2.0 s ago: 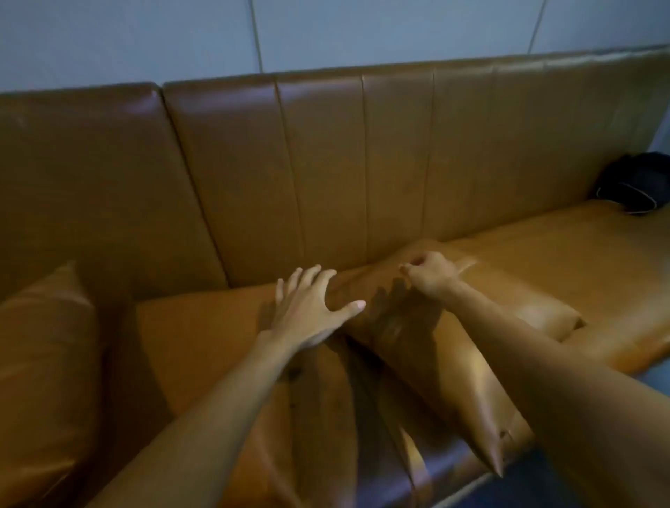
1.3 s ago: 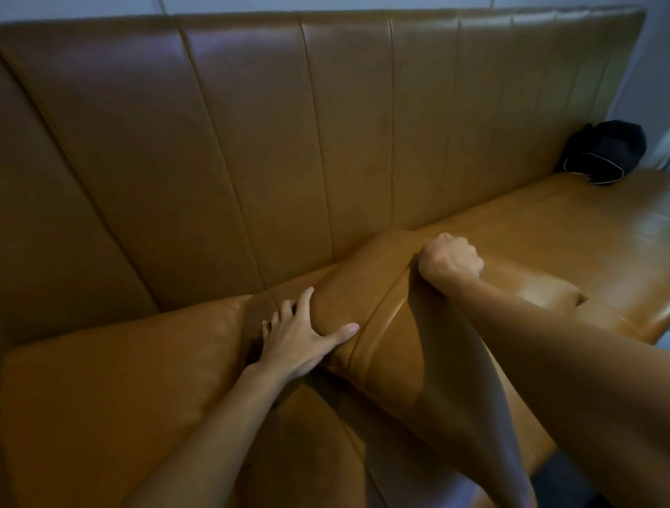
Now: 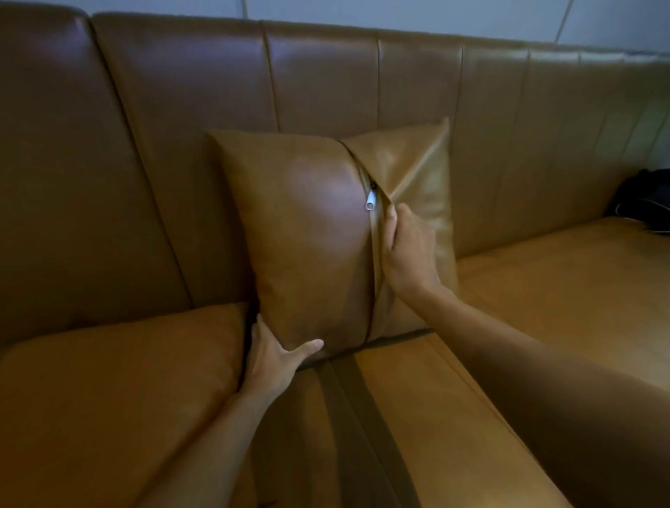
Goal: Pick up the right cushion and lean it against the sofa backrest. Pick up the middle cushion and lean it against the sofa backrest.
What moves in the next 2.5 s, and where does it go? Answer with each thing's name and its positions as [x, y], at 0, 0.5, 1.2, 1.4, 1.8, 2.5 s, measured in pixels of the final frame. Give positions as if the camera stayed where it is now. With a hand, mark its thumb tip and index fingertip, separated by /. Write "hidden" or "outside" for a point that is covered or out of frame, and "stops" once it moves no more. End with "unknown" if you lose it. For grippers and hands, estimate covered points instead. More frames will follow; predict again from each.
left hand: [324, 340]/[264, 304] [342, 326]/[295, 308] [329, 323]/[292, 310] [329, 320]/[288, 309] [323, 319]/[287, 306] [225, 285]/[169, 241]
right hand: [396, 208]/[391, 228] [414, 209]/[402, 224] [392, 219]/[398, 220] [379, 226]/[396, 195] [374, 227]/[391, 192] [237, 239]/[245, 193]

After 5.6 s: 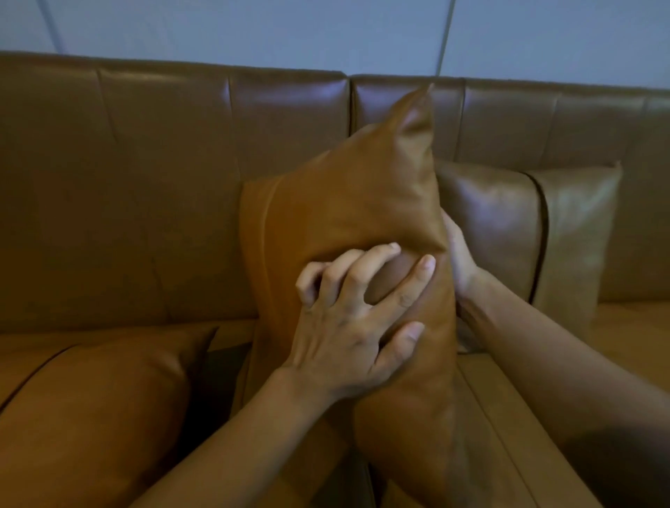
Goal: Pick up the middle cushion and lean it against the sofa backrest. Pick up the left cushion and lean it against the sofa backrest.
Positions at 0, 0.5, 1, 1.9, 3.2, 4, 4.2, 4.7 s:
tan leather cushion: [356, 288] [379, 286] [389, 295] [376, 273] [321, 257] stops
left hand: [414, 308]/[419, 250] [434, 284]/[445, 250] [335, 239]/[326, 196] [282, 223]/[272, 216] [275, 232]/[227, 221] [191, 276]/[158, 232] [118, 321]/[98, 266] outside

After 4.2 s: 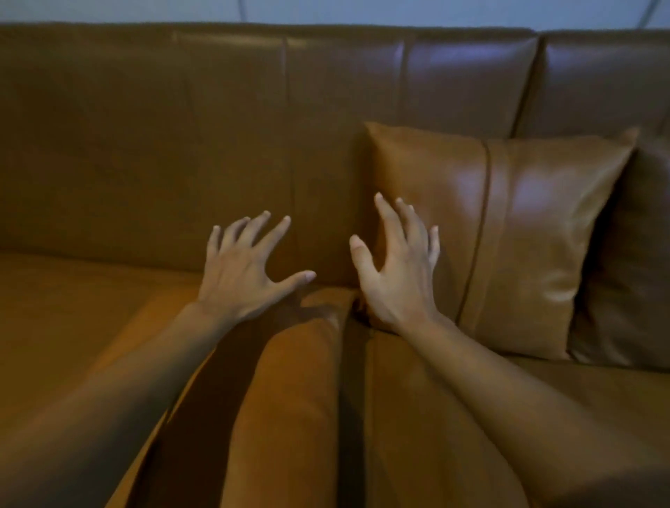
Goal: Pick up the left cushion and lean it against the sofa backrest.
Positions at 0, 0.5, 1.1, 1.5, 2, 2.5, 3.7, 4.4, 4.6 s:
tan leather cushion: [246, 403] [246, 403] [246, 403] [246, 403] [233, 413] [233, 375] [274, 229] [280, 221] [281, 225]
left hand: [312, 268]/[287, 218] [182, 329]/[164, 287] [193, 330]/[176, 297] [196, 327]/[162, 300] [193, 316]/[148, 359] [182, 292]/[136, 329] [247, 226]/[183, 193] [257, 225]/[193, 187] [256, 226]/[193, 191]
right hand: [358, 235]/[377, 194] [235, 324]/[272, 288] [247, 329]/[280, 296] [248, 331]/[287, 297] [301, 316]/[357, 335] [297, 293]/[338, 306] [323, 202]/[368, 186] [332, 200]/[367, 185] [331, 197]/[363, 180]

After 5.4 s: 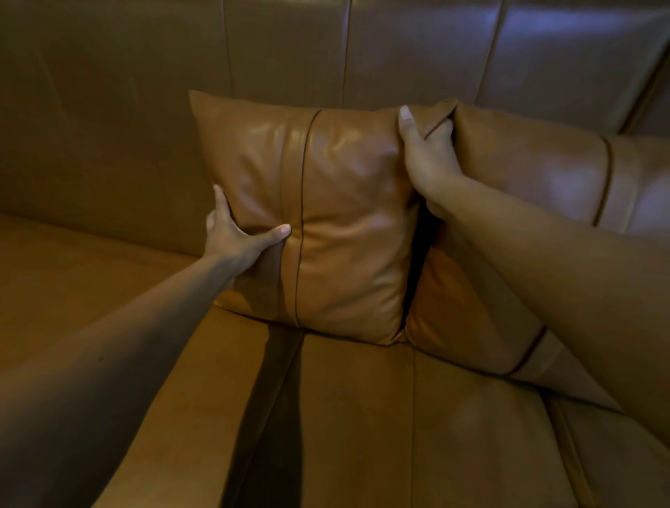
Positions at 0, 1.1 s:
left hand: [289, 223]/[214, 184] [406, 226]/[350, 178]
right hand: [405, 107]/[439, 112] [471, 197]/[452, 211]

